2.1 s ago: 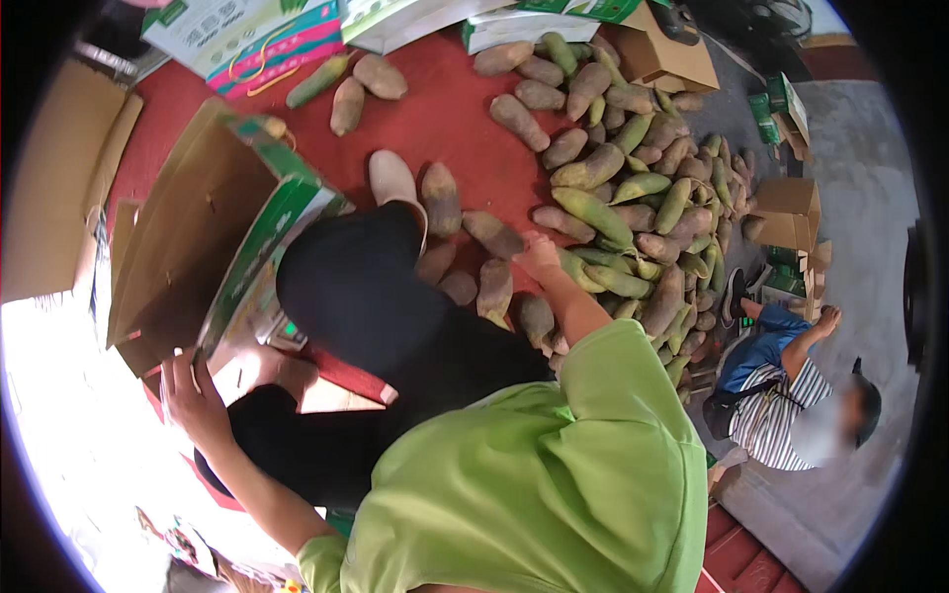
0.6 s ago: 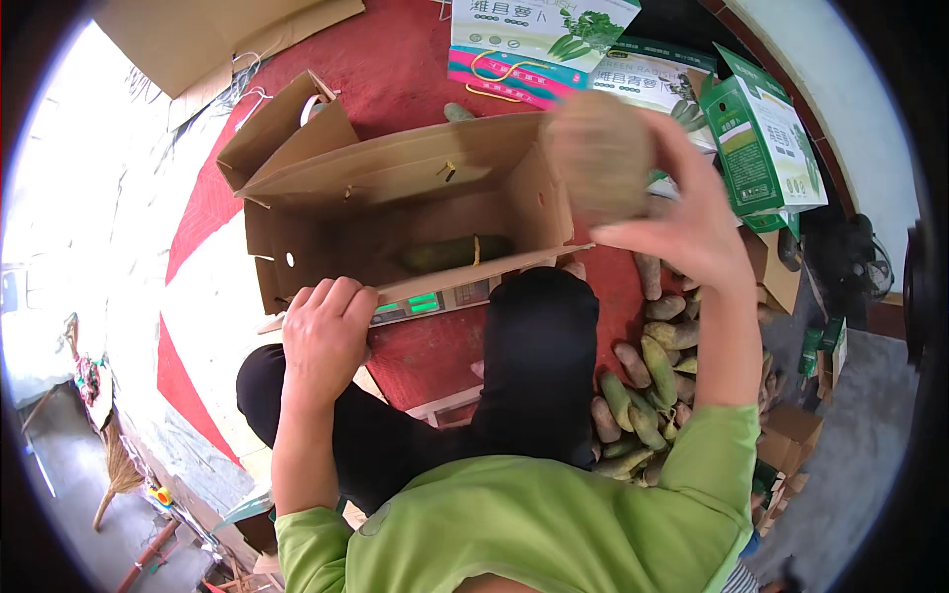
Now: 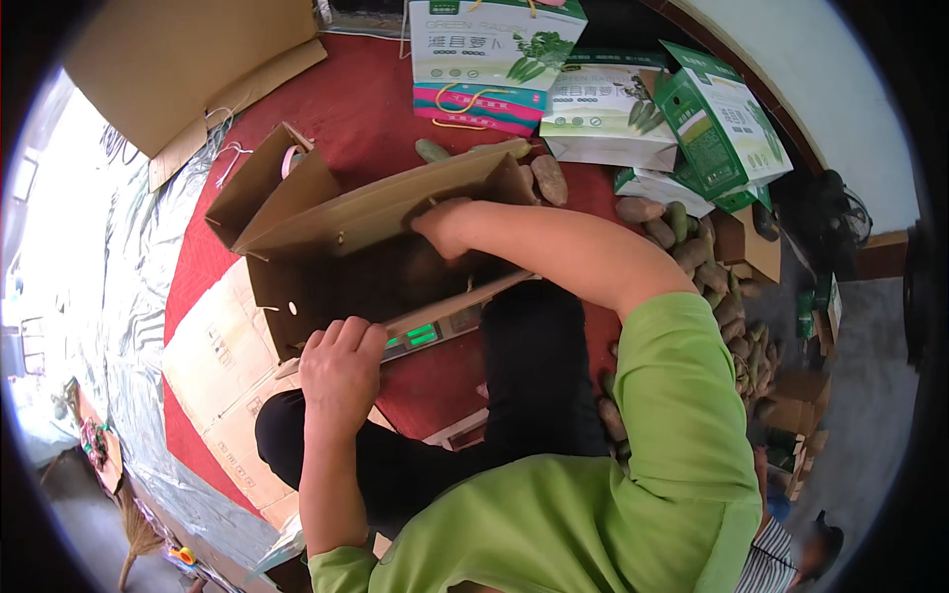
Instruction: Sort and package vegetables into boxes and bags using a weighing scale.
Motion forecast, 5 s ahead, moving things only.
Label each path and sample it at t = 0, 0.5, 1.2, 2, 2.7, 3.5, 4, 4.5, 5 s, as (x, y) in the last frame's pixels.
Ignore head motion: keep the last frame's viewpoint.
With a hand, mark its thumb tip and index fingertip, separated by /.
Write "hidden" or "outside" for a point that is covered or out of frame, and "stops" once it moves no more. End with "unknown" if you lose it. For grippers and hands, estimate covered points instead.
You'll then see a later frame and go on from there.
green and white cardboard gift box: (389, 259) (389, 243) (389, 243) (389, 243) (389, 243) (394, 240) (395, 243) (404, 238) (406, 242)
large green radish: (657, 361) (657, 361) (657, 361) hidden hidden (490, 158) (356, 288) hidden hidden
left hand: (372, 349)/(378, 340) (334, 385)/(323, 391) outside outside outside (399, 340)/(396, 297) (414, 335)/(408, 323) (408, 334)/(402, 318) (392, 339)/(392, 320)
right hand: (461, 266)/(430, 235) (554, 219)/(552, 197) (612, 369)/(612, 359) (638, 365)/(653, 343) (620, 363)/(635, 333) (529, 208)/(509, 85) (400, 286)/(367, 252) (532, 155)/(520, 128) (593, 323)/(589, 313)

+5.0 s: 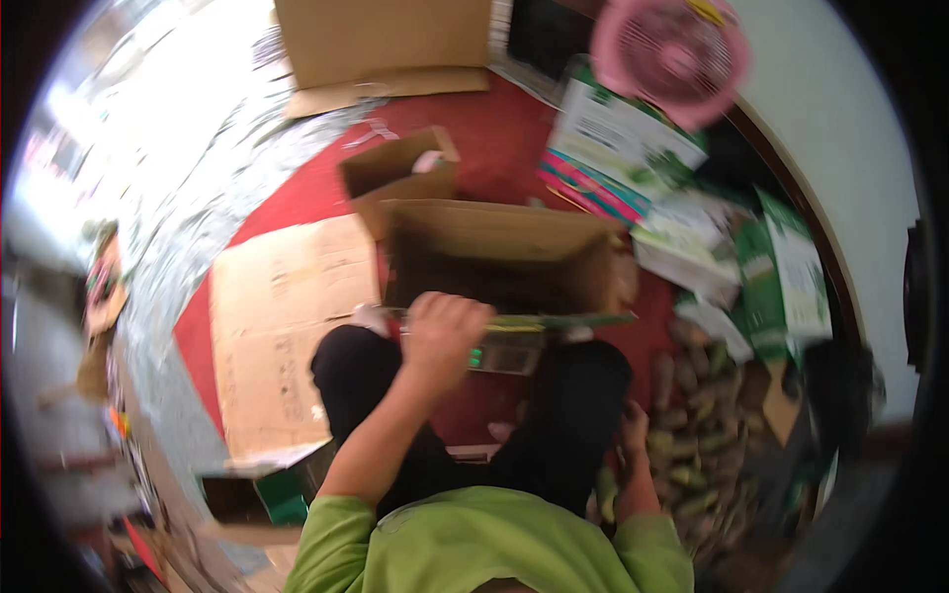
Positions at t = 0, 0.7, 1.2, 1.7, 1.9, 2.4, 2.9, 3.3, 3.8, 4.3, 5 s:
green and white cardboard gift box: (504, 270) (478, 257) (475, 253) (485, 263) (481, 271) (490, 281) (484, 280) (488, 258) (481, 256) (473, 258) (486, 267)
pale green radish: (660, 516) (660, 516) (660, 516) (639, 486) (673, 430) (621, 264) (484, 278) stops
left hand: (476, 329)/(483, 314) (457, 302)/(459, 289) (448, 300)/(454, 287) (459, 320)/(470, 311) (461, 332)/(475, 319) (469, 350)/(486, 328) (472, 346)/(488, 325) (462, 331)/(478, 311) (457, 311)/(470, 295) (452, 312)/(468, 295) (468, 332)/(482, 315)
right hand: (614, 410)/(614, 400) (556, 470)/(556, 466) (621, 516)/(628, 507) (616, 502)/(636, 491) (650, 447)/(668, 433) (613, 298)/(627, 238) (517, 275)/(515, 246) (658, 346)/(659, 339) (563, 477)/(563, 472) (603, 510)/(610, 505) (578, 504)/(595, 500)

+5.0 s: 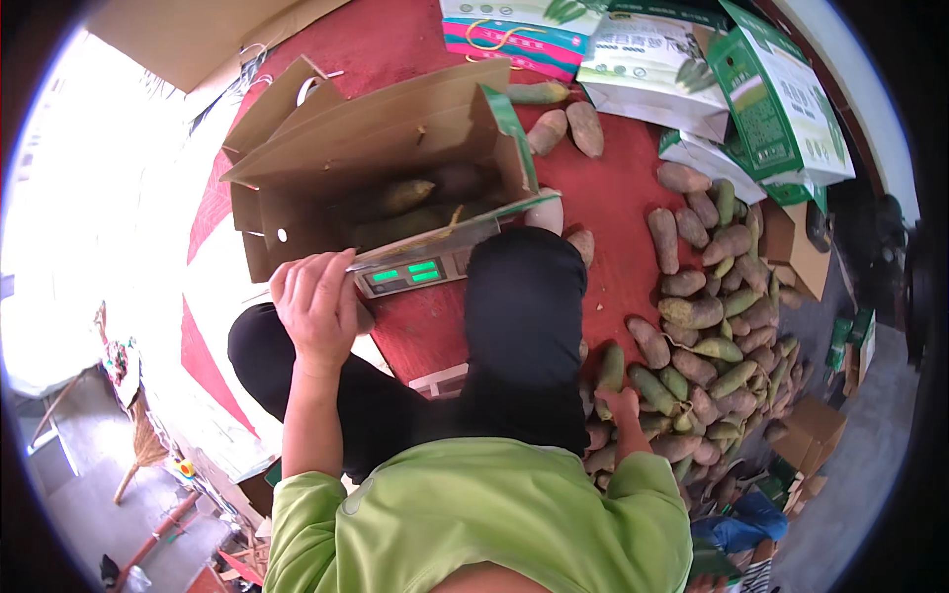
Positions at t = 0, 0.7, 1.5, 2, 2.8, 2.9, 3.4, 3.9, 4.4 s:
green and white cardboard gift box: (383, 178) (356, 194) (349, 194) (397, 189) (399, 162) (382, 173) (358, 194) (346, 192) (329, 211)
long green radish: (609, 375) (635, 175) (410, 199) (410, 199) (410, 199) (410, 199) hidden hidden hidden
left hand: (343, 275)/(345, 252) (371, 305)/(370, 272) (366, 288)/(369, 265) (343, 269)/(349, 245) (334, 272)/(340, 245) (346, 274)/(352, 246) (349, 273)/(357, 246) (360, 263)/(364, 238) (362, 275)/(363, 247)
right hand: (601, 397)/(620, 389) (654, 252)/(657, 199) (384, 175)/(390, 142) (612, 256)/(611, 244) (607, 349)/(610, 341) (626, 342)/(629, 329) (611, 317)/(620, 295) (614, 325)/(626, 306) (638, 248)/(659, 223)

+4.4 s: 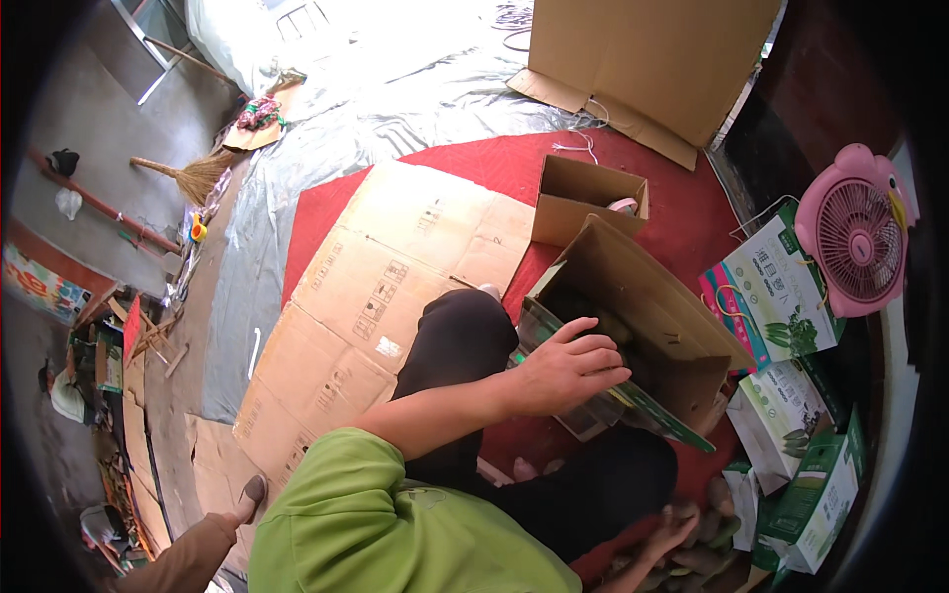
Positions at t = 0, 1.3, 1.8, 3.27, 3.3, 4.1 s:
left hand: (598, 382)/(625, 375) (593, 405)/(607, 389) (602, 403)/(615, 390) (570, 377)/(572, 375) (569, 376)/(570, 374) (569, 367)/(574, 366)
right hand: (671, 509)/(694, 505) (755, 387)/(765, 364) (652, 496)/(656, 487) (525, 522)/(522, 524) (520, 524)/(516, 527) outside

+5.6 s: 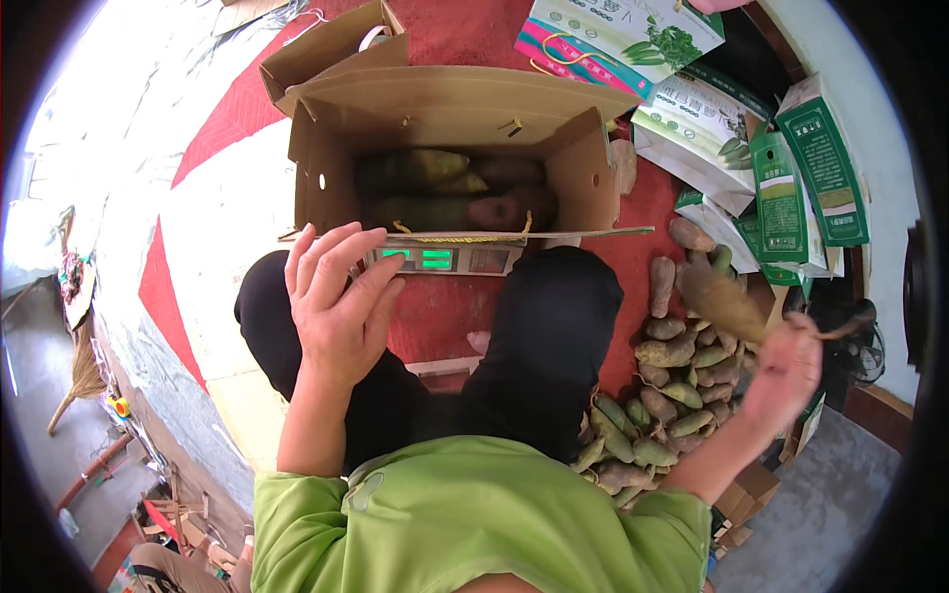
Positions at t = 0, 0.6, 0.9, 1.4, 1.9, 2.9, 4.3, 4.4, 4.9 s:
green-brown radish with long root: (722, 301) (561, 170) (487, 180) stops
plump green radish with root: hidden hidden hidden hidden hidden (612, 435) (736, 209) (637, 158) (444, 195)
left hand: (385, 282)/(389, 264) (386, 288)/(390, 271) (384, 280)/(387, 267) (380, 271)/(384, 261) (376, 262)/(387, 248) (354, 238)/(362, 221) (391, 280)/(402, 243) stops
right hand: (803, 333)/(791, 314) (653, 66)/(603, 53) (497, 158)/(484, 119) (620, 313)/(619, 303) (553, 388)/(549, 386) (638, 423)/(643, 424) (708, 263)/(742, 191) (641, 229)/(660, 135) (499, 219)/(465, 165)

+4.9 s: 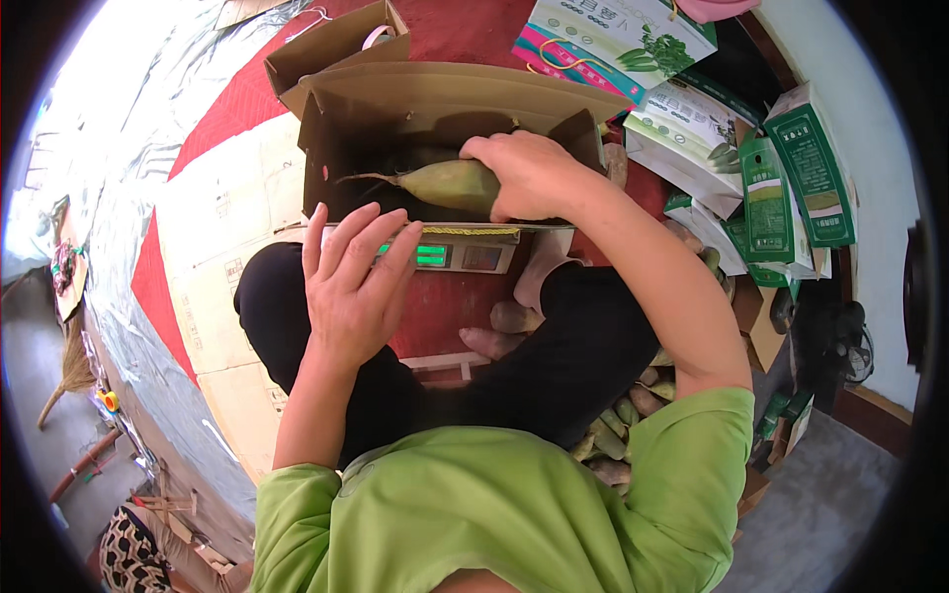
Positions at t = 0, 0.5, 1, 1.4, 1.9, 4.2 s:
green and white cardboard gift box: (457, 156) (457, 156) (457, 156) (457, 156) (468, 149) (303, 456)
plump green radish with root: (451, 185) (430, 204) (430, 204) (430, 204) (430, 204) hidden
left hand: (401, 259)/(413, 224) (381, 248)/(390, 219) (377, 245)/(386, 215) (364, 243)/(368, 213) (282, 145)/(291, 139) (258, 493)/(266, 486)
right hand: (501, 211)/(471, 158) (615, 96)/(613, 72) (645, 132)/(645, 122) (630, 141)/(627, 132) (605, 155)/(594, 149) (312, 395)/(314, 397)

